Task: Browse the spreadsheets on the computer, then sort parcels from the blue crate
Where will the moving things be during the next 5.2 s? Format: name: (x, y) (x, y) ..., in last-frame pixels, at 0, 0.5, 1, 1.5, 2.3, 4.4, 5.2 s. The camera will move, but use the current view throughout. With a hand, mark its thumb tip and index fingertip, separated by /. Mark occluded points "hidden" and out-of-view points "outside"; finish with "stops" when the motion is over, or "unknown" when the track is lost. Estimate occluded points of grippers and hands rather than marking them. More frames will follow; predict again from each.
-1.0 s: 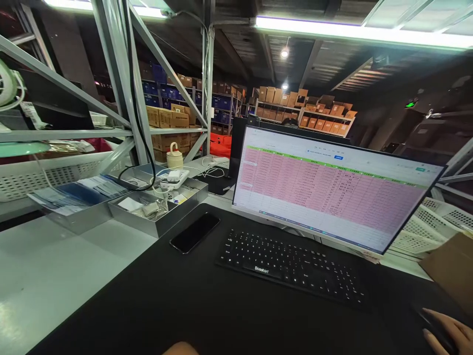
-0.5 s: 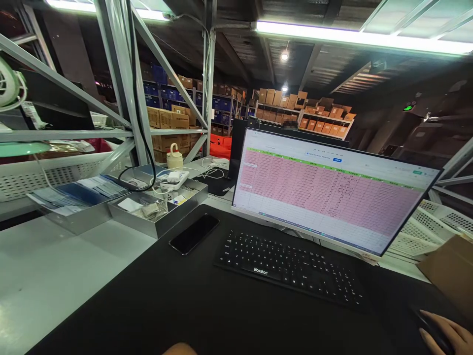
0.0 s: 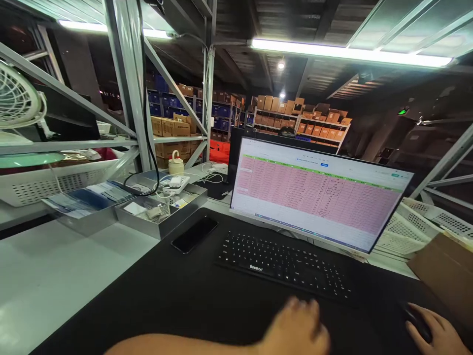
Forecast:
black computer mouse: (417, 321) (416, 318) (415, 319) (419, 322) (425, 320) (410, 311) (413, 320)
left hand: outside/(308, 312) (252, 282)/(246, 252) (252, 283)/(246, 257) (249, 285)/(245, 256) (245, 279)/(244, 256) (242, 279)/(241, 256) (251, 283)/(246, 256)
right hand: (407, 316)/(405, 304) (409, 318)/(409, 304) (408, 320)/(408, 304) (409, 321)/(408, 303) (416, 317)/(418, 305) (407, 310)/(402, 299) (403, 322)/(401, 304)

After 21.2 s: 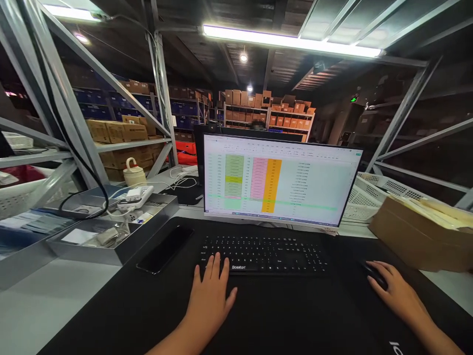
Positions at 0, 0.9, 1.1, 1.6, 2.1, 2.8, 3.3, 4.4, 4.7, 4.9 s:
right hand: (370, 276)/(367, 264) (370, 277)/(368, 264) (370, 278)/(368, 264) (370, 280)/(367, 264) (369, 280)/(368, 264) (375, 276)/(375, 263) (379, 278)/(374, 262) stops

